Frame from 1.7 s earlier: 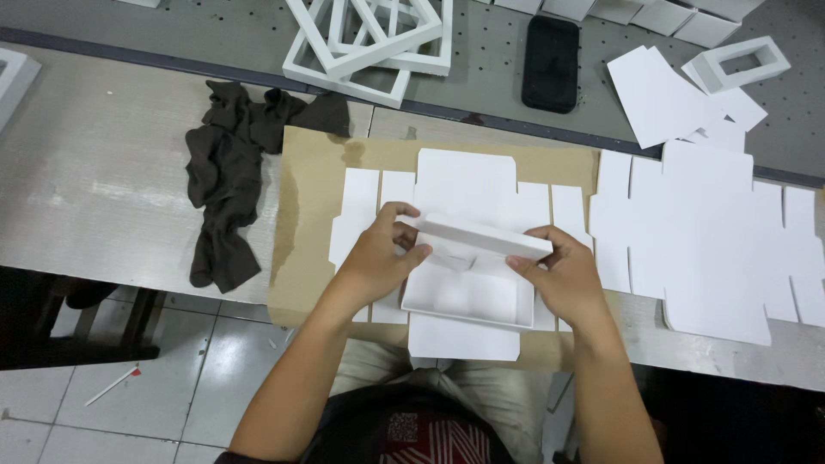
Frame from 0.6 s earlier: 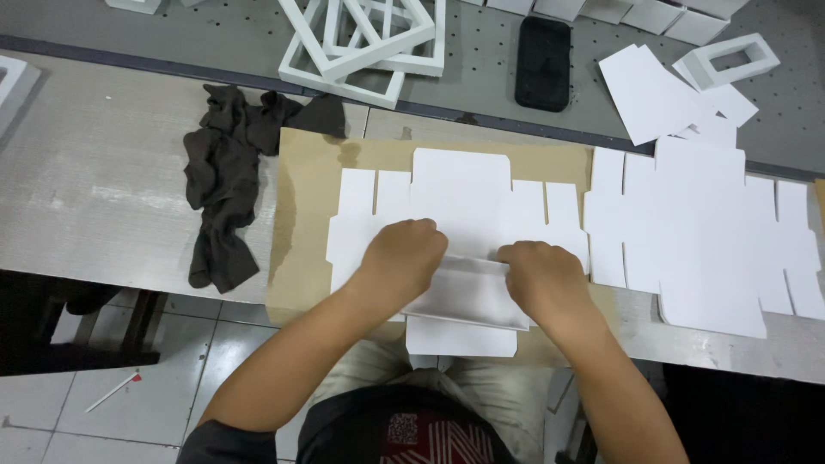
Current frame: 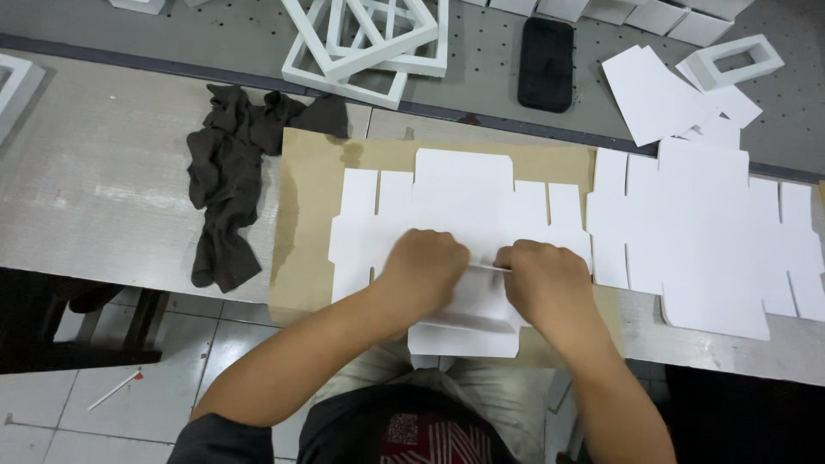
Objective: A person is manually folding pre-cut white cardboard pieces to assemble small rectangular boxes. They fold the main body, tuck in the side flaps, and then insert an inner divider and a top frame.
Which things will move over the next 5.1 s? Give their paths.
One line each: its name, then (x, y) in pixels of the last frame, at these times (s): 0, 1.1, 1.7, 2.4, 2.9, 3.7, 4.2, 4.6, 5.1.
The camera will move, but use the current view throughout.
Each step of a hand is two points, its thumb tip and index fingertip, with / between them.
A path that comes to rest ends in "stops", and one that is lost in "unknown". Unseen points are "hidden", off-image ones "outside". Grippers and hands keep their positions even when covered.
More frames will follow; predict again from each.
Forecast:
folded white cardboard box: (469, 296) (478, 281) (479, 281) (474, 278) (475, 280) (465, 288) (467, 285) (470, 249) (464, 247)
left hand: (438, 275)/(448, 279) (445, 274)/(448, 269) (447, 275)/(454, 266) (435, 248)/(435, 232) (433, 242)/(435, 242) (422, 257)/(433, 248) (426, 241)/(439, 230) (426, 241)/(416, 196) (438, 292)/(425, 210)
right hand: (523, 282)/(504, 274) (521, 270)/(513, 238) (522, 259)/(516, 237) (519, 267)/(500, 245) (514, 270)/(502, 249) (507, 285)/(490, 252) (497, 267)/(486, 250) (495, 305)/(501, 230) (486, 307)/(499, 234)

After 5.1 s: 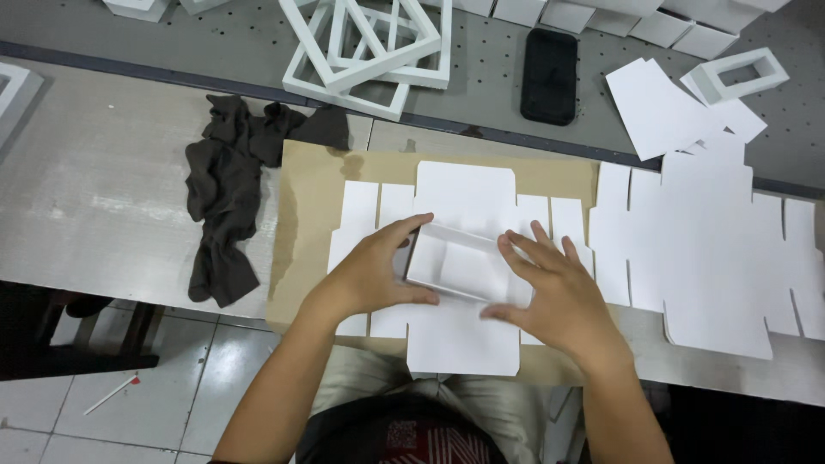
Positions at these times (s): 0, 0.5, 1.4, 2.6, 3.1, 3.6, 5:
small white rectangular insert card: (641, 108) (641, 108) (641, 108) (651, 101) (658, 101) (558, 167) (464, 272)
left hand: (440, 312)/(428, 226) (449, 246)/(456, 245) (430, 237)/(435, 247) (423, 310)/(414, 213) (421, 313)/(416, 219) (420, 309)/(420, 229) (424, 310)/(424, 232)
right hand: (487, 325)/(501, 251) (486, 250)/(479, 245) (511, 271)/(505, 256) (647, 150)/(690, 106) (650, 146)/(705, 98) (596, 229)/(597, 187) (487, 307)/(482, 292)

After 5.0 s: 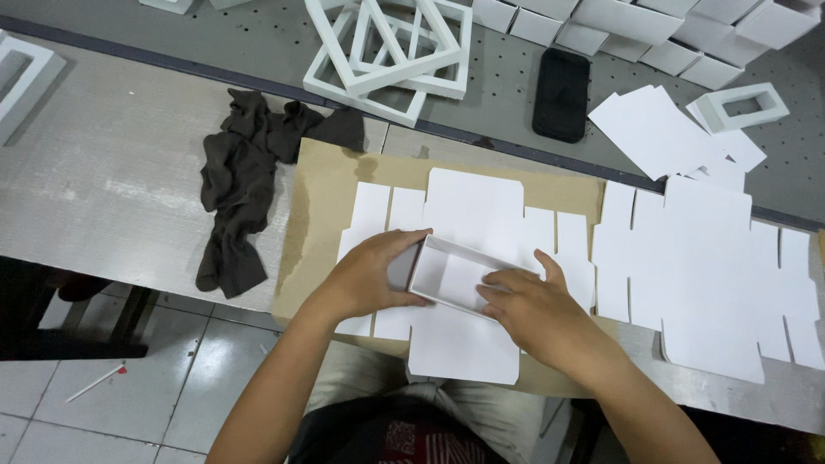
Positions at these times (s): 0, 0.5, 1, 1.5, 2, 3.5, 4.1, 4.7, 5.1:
small white rectangular frame: (740, 108) (740, 108) (740, 108) (740, 102) (771, 91) (479, 286) (472, 288) (475, 287) (480, 294)
left hand: (427, 315)/(431, 238) (427, 314)/(433, 241) (422, 314)/(427, 243) (423, 319)/(432, 248) (424, 320)/(434, 248) (418, 320)/(424, 242) (433, 288)/(443, 258) (427, 283)/(433, 269) (433, 276)/(437, 261)
right hand: (489, 316)/(484, 300) (470, 337)/(495, 311) (574, 250)/(560, 255) (723, 133)/(729, 117) (748, 129)/(746, 136) (526, 341)/(527, 279) (513, 320)/(516, 287) (509, 324)/(510, 299) (511, 299)/(507, 289)

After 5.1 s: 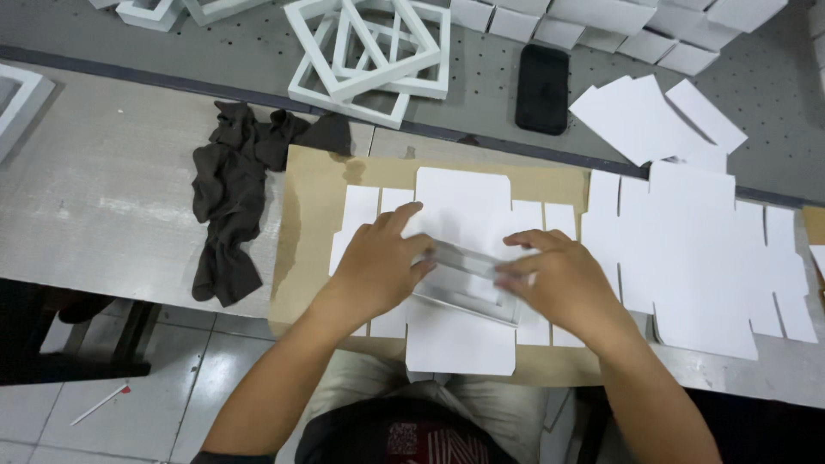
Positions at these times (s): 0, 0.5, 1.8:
left hand: (425, 272)/(429, 257) (432, 247)/(437, 251) (409, 250)/(413, 254)
right hand: (503, 291)/(499, 282) (479, 262)/(479, 260) (504, 263)/(501, 260)

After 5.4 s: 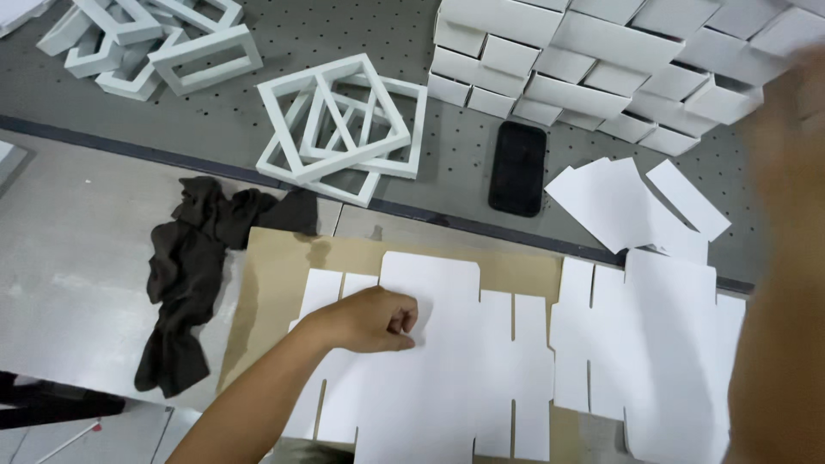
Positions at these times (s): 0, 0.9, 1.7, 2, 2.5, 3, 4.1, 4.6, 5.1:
flat die-cut white box blank: (423, 358) (417, 364) (420, 354) (418, 355) (421, 348) (424, 347) stops
left hand: (409, 352)/(403, 344) (366, 437)/(374, 405) outside/(397, 441) outside/(390, 447) (364, 446)/(410, 416) (378, 405)/(396, 375) (384, 392)/(399, 380) (393, 369)/(409, 351) (403, 397)/(416, 345)
right hand: (767, 139)/(727, 123) outside/(411, 441) outside/(415, 450) (468, 460)/(439, 434) (462, 458)/(444, 429) (446, 429)/(454, 373) (464, 392)/(456, 383) (452, 382)/(449, 356) (417, 398)/(444, 353)

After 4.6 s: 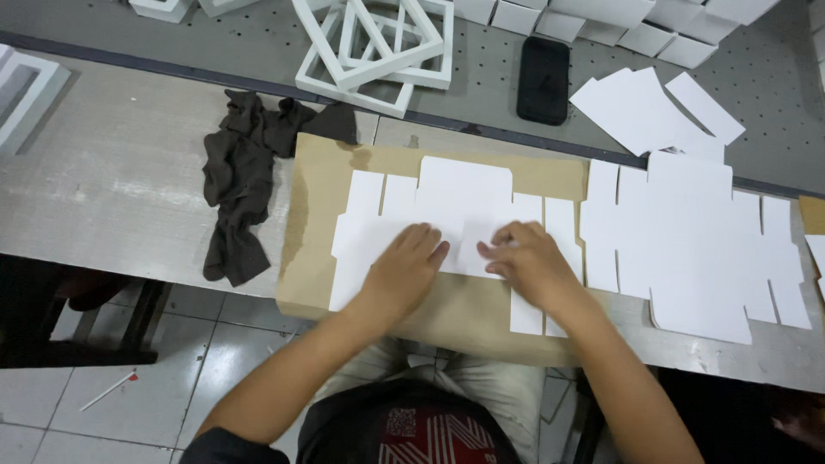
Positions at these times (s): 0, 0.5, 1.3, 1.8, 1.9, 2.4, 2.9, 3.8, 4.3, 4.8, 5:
flat die-cut white box blank: (462, 247) (458, 252) (457, 253) (456, 252) (456, 251) (465, 234) (465, 232) (463, 222) stops
left hand: (432, 271)/(445, 257) (443, 296)/(451, 251) (444, 300)/(461, 251) (434, 296)/(458, 250) (421, 287)/(446, 236) (349, 319)/(367, 296) (432, 332)/(442, 326) (442, 308)/(447, 289) (440, 309)/(456, 290) (449, 262)/(469, 252) (459, 268)/(473, 251)
right hand: (488, 278)/(483, 259) (454, 300)/(477, 259) (457, 301)/(470, 257) (457, 286)/(469, 256) (459, 277)/(469, 249) (515, 281)/(510, 288) (475, 311)/(473, 268) (465, 317)/(467, 289) (470, 309)/(472, 288) (483, 263)/(491, 238) (474, 261)/(484, 230)

